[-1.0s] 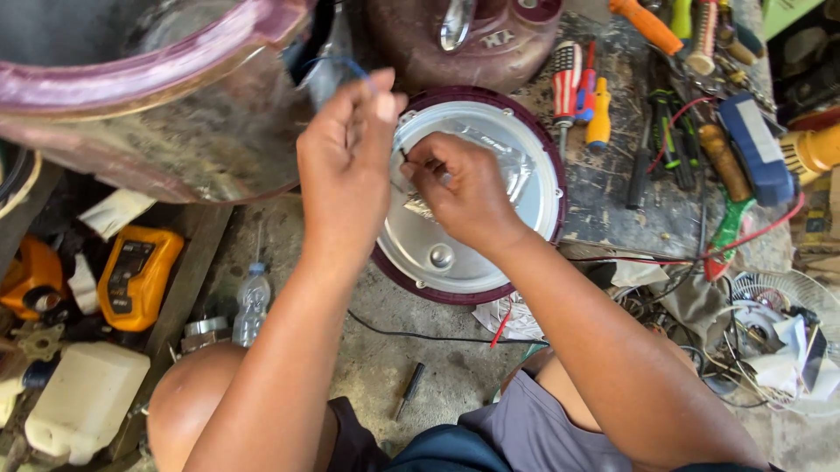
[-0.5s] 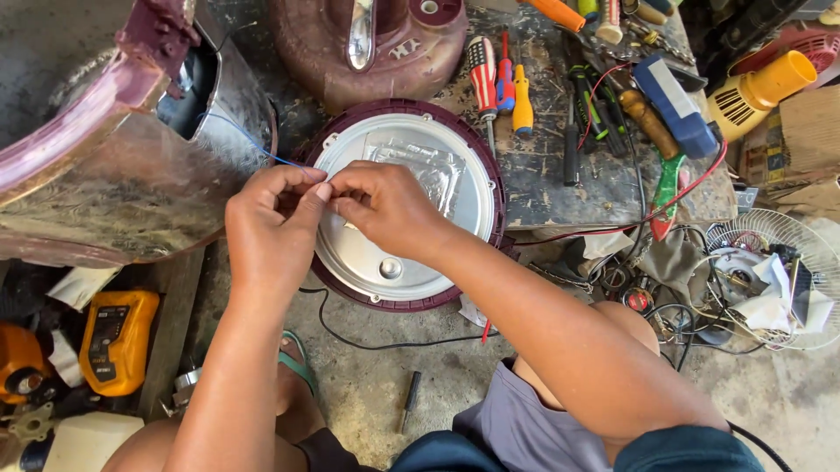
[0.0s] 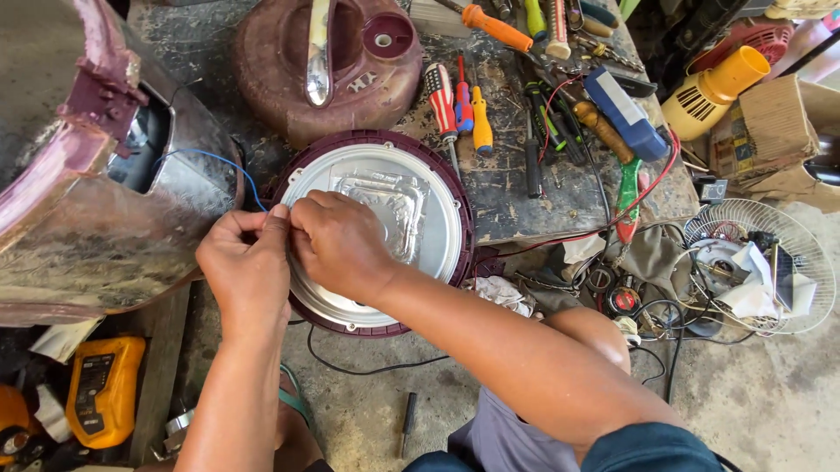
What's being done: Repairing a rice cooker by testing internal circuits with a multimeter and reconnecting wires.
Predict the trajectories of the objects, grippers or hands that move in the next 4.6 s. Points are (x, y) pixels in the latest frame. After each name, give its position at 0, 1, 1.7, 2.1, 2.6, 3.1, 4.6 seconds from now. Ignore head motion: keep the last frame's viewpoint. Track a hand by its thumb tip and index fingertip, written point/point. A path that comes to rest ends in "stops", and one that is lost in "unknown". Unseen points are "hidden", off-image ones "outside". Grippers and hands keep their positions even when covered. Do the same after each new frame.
thin blue and black cooker wires: (247, 181) (236, 219) (236, 196) (236, 196) (242, 183) (237, 178) (246, 185)
left hand: (283, 206)/(280, 217) (279, 215)/(256, 206) (264, 284)/(256, 266) (273, 265)/(254, 254) (255, 228)/(247, 210) (257, 211)/(268, 195) (280, 189)/(286, 201)
right hand: (298, 229)/(305, 232) (308, 255)/(300, 223) (506, 172)/(505, 162) (452, 237)/(448, 209) (428, 228)/(420, 210) (212, 124)/(174, 62) (330, 204)/(344, 214)

